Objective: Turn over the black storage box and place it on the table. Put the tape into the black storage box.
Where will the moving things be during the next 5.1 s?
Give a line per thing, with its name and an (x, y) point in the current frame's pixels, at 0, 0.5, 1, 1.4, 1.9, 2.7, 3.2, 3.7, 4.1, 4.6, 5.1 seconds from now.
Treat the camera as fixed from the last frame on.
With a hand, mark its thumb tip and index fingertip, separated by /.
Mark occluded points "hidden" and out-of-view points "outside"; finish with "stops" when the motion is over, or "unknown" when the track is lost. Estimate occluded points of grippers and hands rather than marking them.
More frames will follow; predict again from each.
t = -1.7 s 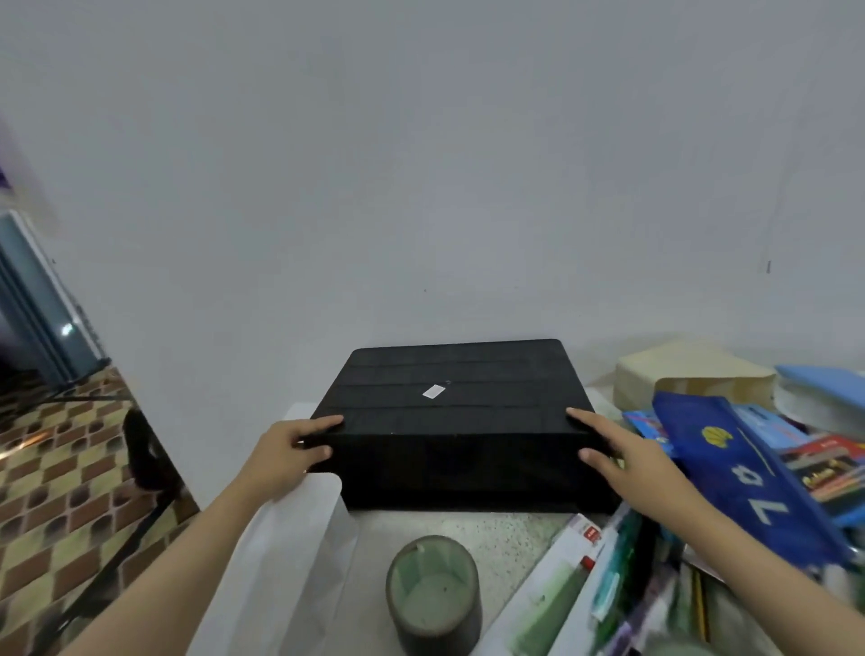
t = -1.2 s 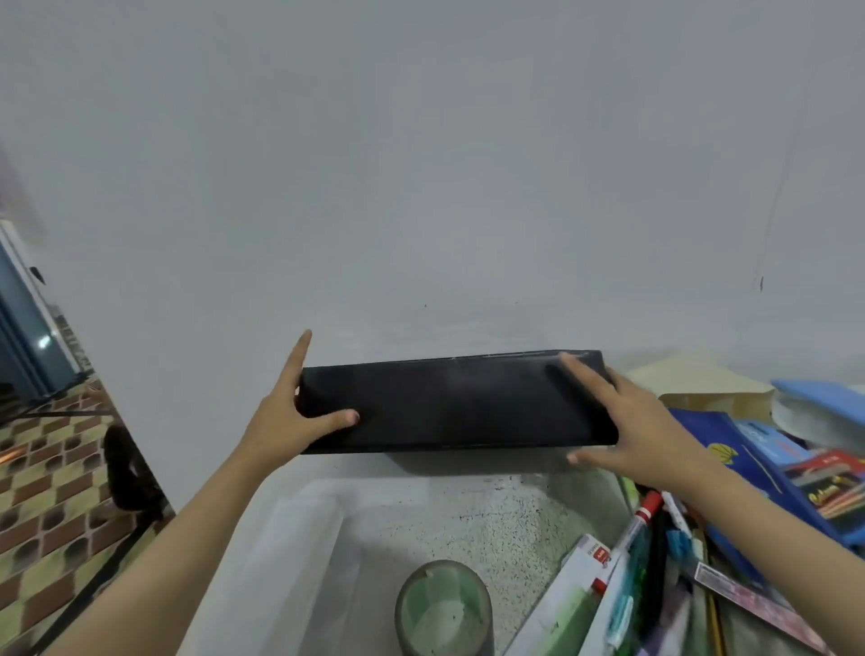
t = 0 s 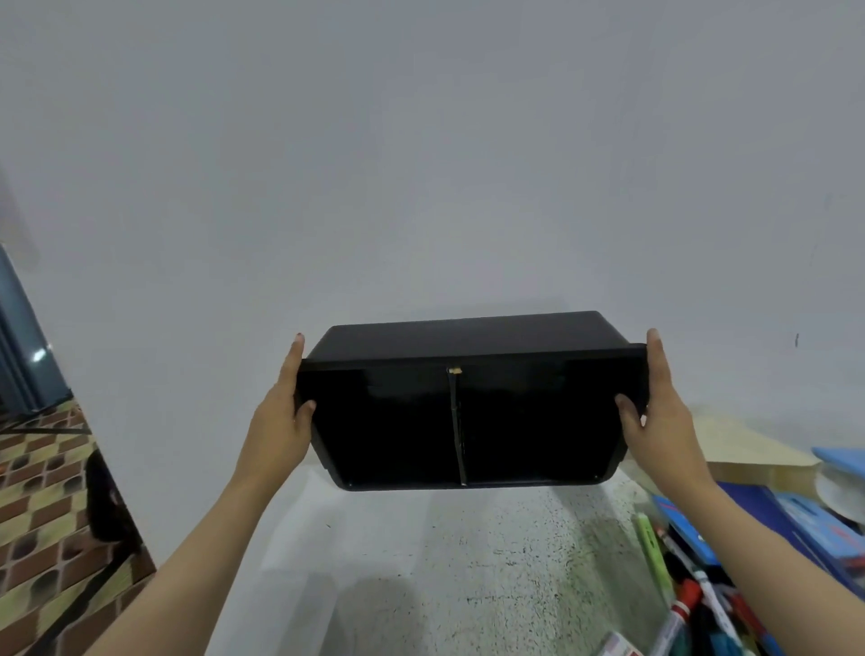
black storage box: (470, 403) (473, 424) (471, 471) (474, 493) (472, 506) (483, 507) (474, 503) stops
black tape roll with green core: outside outside outside outside outside outside outside (477, 513) (492, 440) (495, 456) (495, 455)
black tape roll with green core: hidden hidden hidden hidden hidden outside outside (671, 543) (569, 445) (557, 457) (551, 453)
left hand: (309, 399)/(299, 333) (308, 398)/(295, 326) (317, 404)/(318, 369) (331, 444)/(343, 409) (323, 464)/(336, 431) (370, 519)/(370, 461) outside (519, 585)/(477, 458) (513, 473)/(490, 400) (501, 480)/(496, 427) (494, 473)/(498, 421)
right hand: (615, 392)/(651, 327) (628, 388)/(643, 322) (610, 397)/(603, 349) (602, 425)/(591, 390) (605, 461)/(600, 426) (641, 538)/(626, 475) outside (680, 611)/(631, 479) (556, 476)/(559, 406) (548, 481)/(541, 416) (559, 465)/(541, 435)

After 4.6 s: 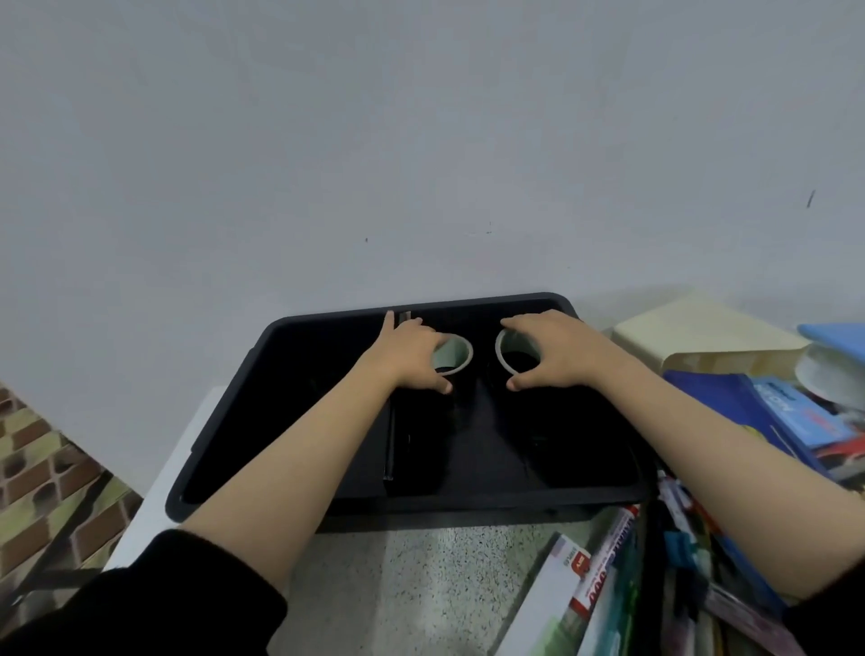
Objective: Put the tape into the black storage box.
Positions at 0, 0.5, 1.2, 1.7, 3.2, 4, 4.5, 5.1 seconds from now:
white tape roll with red print: hidden hidden outside outside outside (623, 361) (485, 417) (479, 443)
white tape roll with red print: hidden hidden hidden outside outside (786, 358) (587, 387) (555, 416)
left hand: (454, 388)/(449, 329) (446, 382)/(451, 323) (585, 373)/(600, 332) outside outside (572, 395)/(585, 374) (470, 438)/(460, 413) (505, 465)/(438, 449)
right hand: (505, 386)/(501, 313) (519, 368)/(500, 334) (709, 418)/(683, 396) outside outside (766, 404)/(772, 378) (600, 412)/(579, 385) (565, 425)/(548, 401)

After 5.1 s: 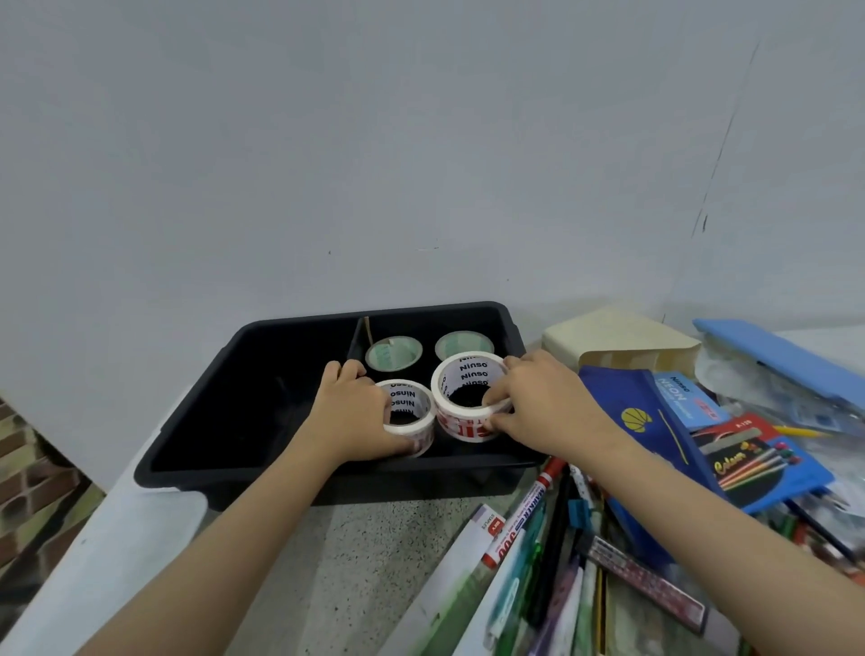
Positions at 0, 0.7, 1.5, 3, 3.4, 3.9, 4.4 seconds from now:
black tape roll with green core: (464, 346) (469, 363) (476, 386) (473, 414) stops
white tape roll with red print: (470, 396) (473, 350) (528, 313) (455, 364) (456, 364) stops
blue pencil case: (646, 440) (646, 440) (646, 440) (646, 440) (646, 440) (646, 440) (643, 473)
left hand: (427, 438)/(378, 430) (415, 393)/(406, 359) (459, 400)/(471, 389) (381, 378)/(398, 357) (382, 380)/(398, 357) (397, 371)/(414, 354) (503, 484)/(523, 449)
right hand: (482, 406)/(471, 388) (484, 363)/(475, 350) (539, 332)/(535, 313) (480, 360)/(468, 373) (480, 362)/(458, 368) (555, 386)/(533, 375) (651, 459)/(671, 422)

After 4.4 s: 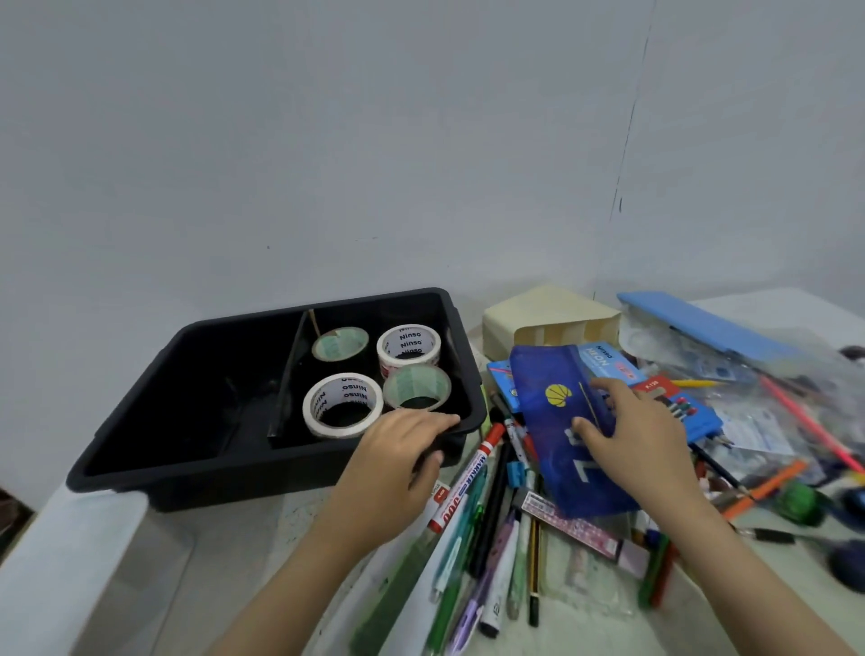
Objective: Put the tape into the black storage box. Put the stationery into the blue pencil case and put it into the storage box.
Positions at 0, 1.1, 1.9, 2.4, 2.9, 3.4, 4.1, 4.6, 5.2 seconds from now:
blue pencil case: (568, 430) outside outside (190, 647) outside (191, 650) stops
white ruler: (416, 609) (416, 609) (416, 609) (416, 609) (416, 609) (416, 609) (398, 518) (374, 537) (276, 548)
green protractor: (392, 595) (392, 595) (392, 595) (392, 595) (392, 595) (392, 595) (392, 595) (392, 595) (412, 614)
left hand: (439, 451)/(458, 418) (341, 495)/(368, 508) (236, 607)/(245, 536) (204, 615)/(206, 546) (254, 645)/(262, 635) (324, 573)/(332, 543) (332, 569)/(321, 531) (395, 544)/(415, 523) (285, 522)/(305, 490)
right hand: (575, 417)/(592, 383) (469, 532)/(414, 555) (400, 536)/(382, 530) (375, 544)/(345, 503) (378, 549)/(342, 548) (423, 611)/(391, 584) (400, 523)/(386, 514) (372, 499)/(351, 484) (413, 610)/(397, 590)

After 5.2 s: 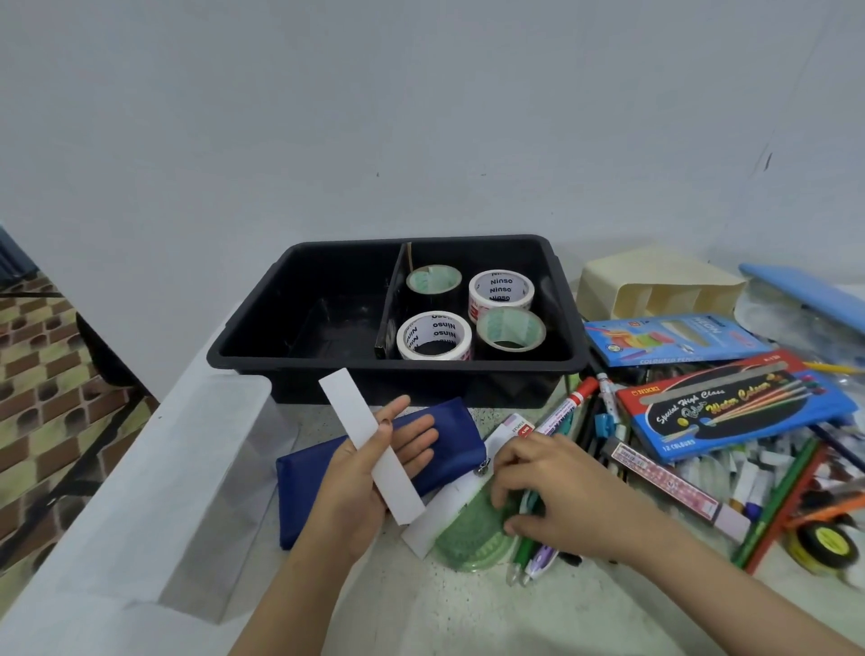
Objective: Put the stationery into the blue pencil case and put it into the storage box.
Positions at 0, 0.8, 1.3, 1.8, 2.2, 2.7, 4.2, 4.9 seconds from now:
white ruler: (372, 446) (370, 455) (393, 453) (353, 449) (359, 448) (370, 457) (362, 434) (393, 434)
green protractor: (477, 533) (472, 530) (407, 450) (368, 447) (376, 448) (388, 474) (415, 485) (441, 480)
grey translucent ruler: hidden hidden (473, 534) (469, 539) (436, 426) (396, 478) (412, 522) hidden
red and white ruler: (453, 498) (453, 498) (453, 498) (453, 498) (453, 498) (453, 498) (378, 482) (411, 457)
left hand: (389, 422)/(407, 399) (387, 430)/(409, 410) (410, 429)/(434, 407) (368, 428)/(386, 405) (346, 409)/(398, 404) (407, 448)/(423, 425) (405, 451)/(419, 434) (379, 438)/(384, 402)
right hand: (497, 520)/(484, 501) (486, 512)/(482, 500) (437, 449)/(432, 449) (462, 549)/(435, 509) (434, 404)/(428, 395) (421, 413)/(409, 403) (399, 423)/(399, 372) (428, 461)/(405, 417)

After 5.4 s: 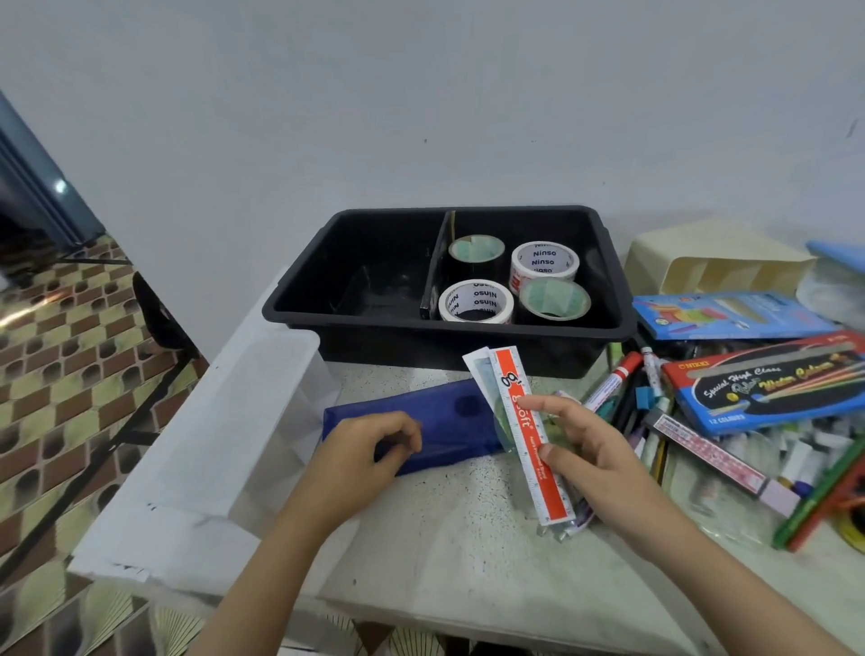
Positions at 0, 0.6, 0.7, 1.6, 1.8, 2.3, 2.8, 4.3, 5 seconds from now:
blue pencil case: (412, 427) (457, 457) (466, 465) (454, 459) (436, 445) (424, 446) stops
white ruler: (497, 406) (517, 485) (514, 462) hidden hidden hidden hidden hidden hidden
green protractor: (507, 427) (521, 496) (522, 491) hidden hidden hidden hidden hidden hidden
red and white ruler: (530, 436) (555, 493) (543, 470) (447, 438) (450, 413) (393, 456) stops
teal pen: hidden hidden hidden hidden (561, 470) (533, 421) (453, 421) (493, 414) (491, 422)
green pen: (559, 502) (559, 502) (559, 502) (559, 502) (559, 502) (559, 502) (561, 499) (507, 419) (502, 431)
purple pen: (582, 512) (582, 512) (582, 512) (582, 512) (582, 512) (582, 512) (582, 512) (554, 409) (508, 427)
left hand: (403, 444)/(422, 456) (451, 452)/(455, 386) (458, 462)/(461, 389) (433, 438)/(447, 421) (443, 468)/(447, 487) (518, 451)/(532, 383) (466, 391)/(495, 382) (508, 399)/(532, 384) (512, 412)/(532, 393)
right hand: (534, 447)/(514, 403) (552, 479)/(516, 468) (542, 463)/(511, 441) (513, 450)/(496, 441) (559, 450)/(520, 436) (529, 381)/(513, 369) (570, 477)/(532, 477) (550, 369)/(546, 362) (656, 484)/(612, 484)

